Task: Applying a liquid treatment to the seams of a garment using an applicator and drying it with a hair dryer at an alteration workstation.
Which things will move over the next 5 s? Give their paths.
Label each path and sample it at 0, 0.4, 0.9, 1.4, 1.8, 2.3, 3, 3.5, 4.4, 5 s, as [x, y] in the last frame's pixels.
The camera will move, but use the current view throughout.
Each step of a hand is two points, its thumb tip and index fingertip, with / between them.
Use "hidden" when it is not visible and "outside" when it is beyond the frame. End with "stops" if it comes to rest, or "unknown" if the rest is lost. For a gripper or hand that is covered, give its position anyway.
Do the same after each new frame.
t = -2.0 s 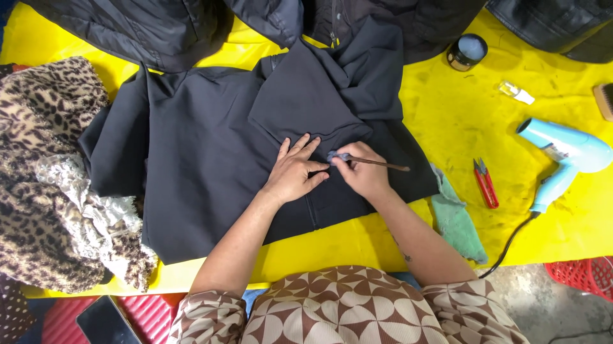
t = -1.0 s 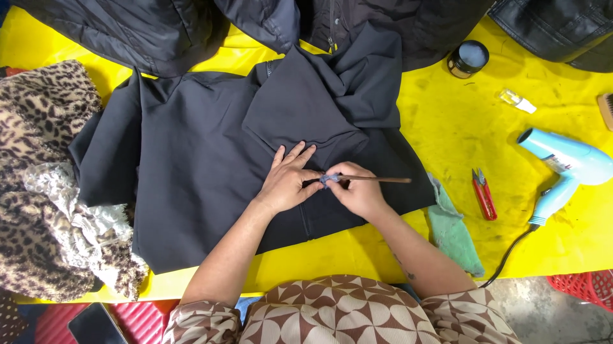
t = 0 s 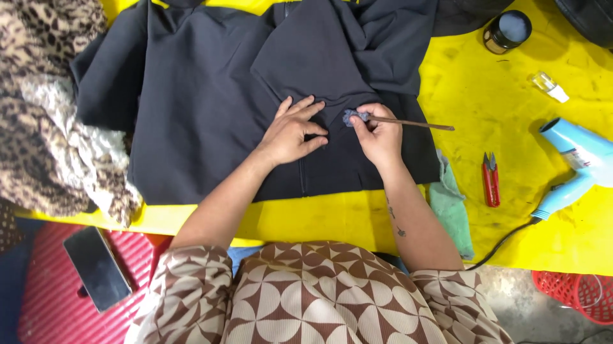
cloth-tipped applicator stick: [397, 121] [402, 132] [390, 141] [384, 142] [423, 112] [439, 107] [428, 133] [408, 103] [382, 126] [391, 111]
left hand: [327, 142]/[327, 136] [328, 143]/[326, 134] [323, 144]/[330, 124] [322, 144]/[330, 125] [322, 142]/[331, 123] [323, 138]/[330, 123] [325, 149]/[332, 128] [322, 147]/[326, 136] stops
right hand: [356, 119]/[361, 111] [353, 125]/[360, 117] [341, 135]/[346, 132] [339, 131]/[344, 129] [379, 104]/[382, 106] [388, 107]/[392, 116] [372, 123]/[379, 119] [365, 106]/[372, 102] [345, 115]/[353, 111] [352, 107]/[358, 101]

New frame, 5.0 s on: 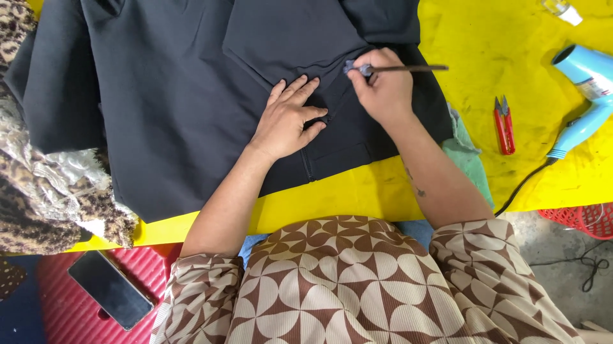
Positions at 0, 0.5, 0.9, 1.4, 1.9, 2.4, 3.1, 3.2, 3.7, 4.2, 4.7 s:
cloth-tipped applicator stick: [396, 69] [396, 68] [415, 62] [525, 68] [465, 64] stops
red thread snips: [504, 126] [504, 126] [504, 126] [504, 126] [504, 126] [493, 114] [492, 111] [488, 111] [484, 116] stops
small clear spray bottle: [562, 11] [562, 11] [562, 11] [562, 11] [562, 11] [562, 11] [562, 11] [562, 11] [562, 11] [547, 4] outside
dark navy zip jacket: [241, 79] [241, 79] [241, 79] [241, 79] [241, 79] [241, 79] [243, 82] [239, 80] [247, 78] [256, 84] [243, 79]
left hand: [323, 125]/[326, 116] [323, 125]/[328, 114] [324, 126]/[326, 116] [327, 123]/[329, 113] [330, 124]/[333, 108] [329, 123]/[332, 112] [265, 80]/[277, 76] [259, 79]/[269, 76] [254, 71]/[267, 71] [315, 90]/[321, 98] [318, 97]/[320, 99]
right hand: [352, 73]/[358, 64] [353, 70]/[359, 69] [354, 77]/[359, 69] [470, 96]/[470, 112] [507, 96]/[521, 97] [485, 118]/[501, 103] [482, 117]/[500, 101] [481, 113]/[498, 99] [516, 85]/[520, 83] outside [517, 8]/[518, 8]

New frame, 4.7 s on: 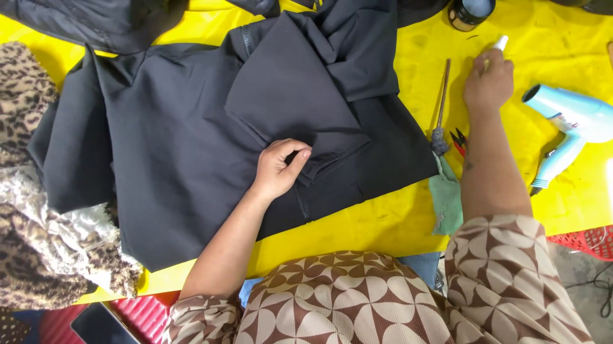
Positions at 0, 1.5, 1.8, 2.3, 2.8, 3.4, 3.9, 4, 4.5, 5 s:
small clear spray bottle: [494, 52] [386, 160] [378, 155] [374, 153] [368, 158] [359, 166] [350, 184] [350, 181] [496, 111] [505, 123]
left hand: [309, 150]/[311, 151] [327, 159]/[331, 145] [322, 157]/[329, 143] [320, 157]/[329, 144] [318, 156]/[328, 142] [318, 156]/[327, 142] [319, 155]/[326, 139] [319, 155]/[326, 139] stops
right hand: [482, 59]/[483, 59] [373, 165]/[372, 141] [364, 158]/[365, 132] [366, 151]/[363, 135] [357, 156]/[356, 140] [349, 162]/[346, 149] [338, 186]/[334, 171] [337, 184]/[336, 168] [480, 110]/[492, 96] [490, 121]/[534, 111]

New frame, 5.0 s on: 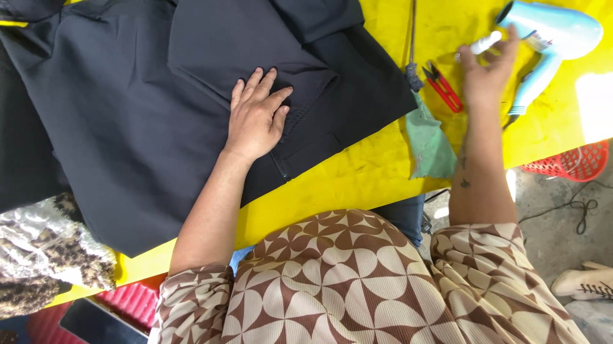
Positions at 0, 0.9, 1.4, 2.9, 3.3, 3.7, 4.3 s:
cloth-tipped applicator stick: [413, 37] [411, 43] [435, 50] [326, 35] [318, 52] [328, 91] [345, 57]
left hand: [286, 106]/[290, 89] [286, 108]/[291, 90] [284, 109]/[289, 90] [273, 130]/[272, 101] stops
right hand: [464, 46]/[509, 27] [411, 78]/[415, 77] [429, 38]/[432, 45] [302, 82]/[307, 69] [297, 91]/[305, 79] [289, 116]/[297, 110] [312, 87]/[317, 78]

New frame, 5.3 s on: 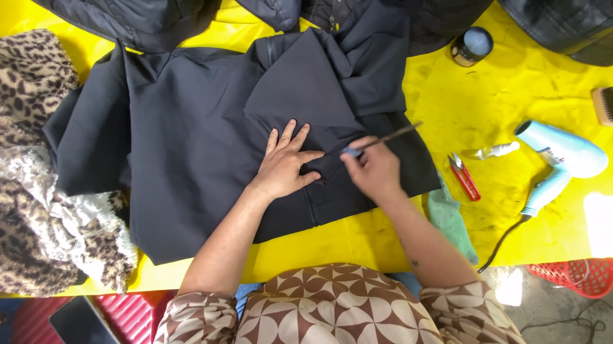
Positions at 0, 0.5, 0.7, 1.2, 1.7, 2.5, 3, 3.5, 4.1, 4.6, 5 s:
cloth-tipped applicator stick: [381, 140] [385, 140] [365, 154] [378, 145] [389, 133] [386, 143] [389, 132] [374, 130] [368, 151] [366, 155] [391, 138]
right hand: [344, 156]/[352, 148] [340, 160]/[348, 151] [331, 172]/[338, 162] [344, 159]/[351, 152] [354, 151]/[361, 148] [350, 153]/[361, 153] [352, 146]/[359, 144] [345, 148]/[350, 140] [323, 172]/[336, 179] [325, 181]/[332, 170] [341, 158]/[350, 151]

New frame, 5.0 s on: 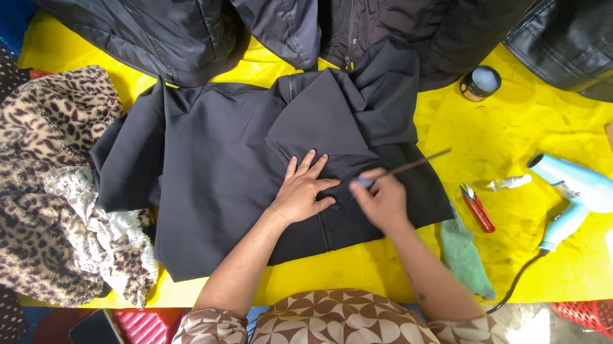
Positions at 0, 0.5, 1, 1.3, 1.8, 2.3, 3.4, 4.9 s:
cloth-tipped applicator stick: [401, 169] [395, 183] [391, 185] [397, 173] [397, 173] [406, 180] [382, 188] [403, 181]
right hand: [354, 186]/[362, 180] [346, 196]/[363, 206] [345, 195]/[357, 197] [364, 183]/[370, 178] [361, 186]/[369, 179] [358, 192]/[371, 196] [341, 202]/[350, 201] [350, 189]/[359, 184]

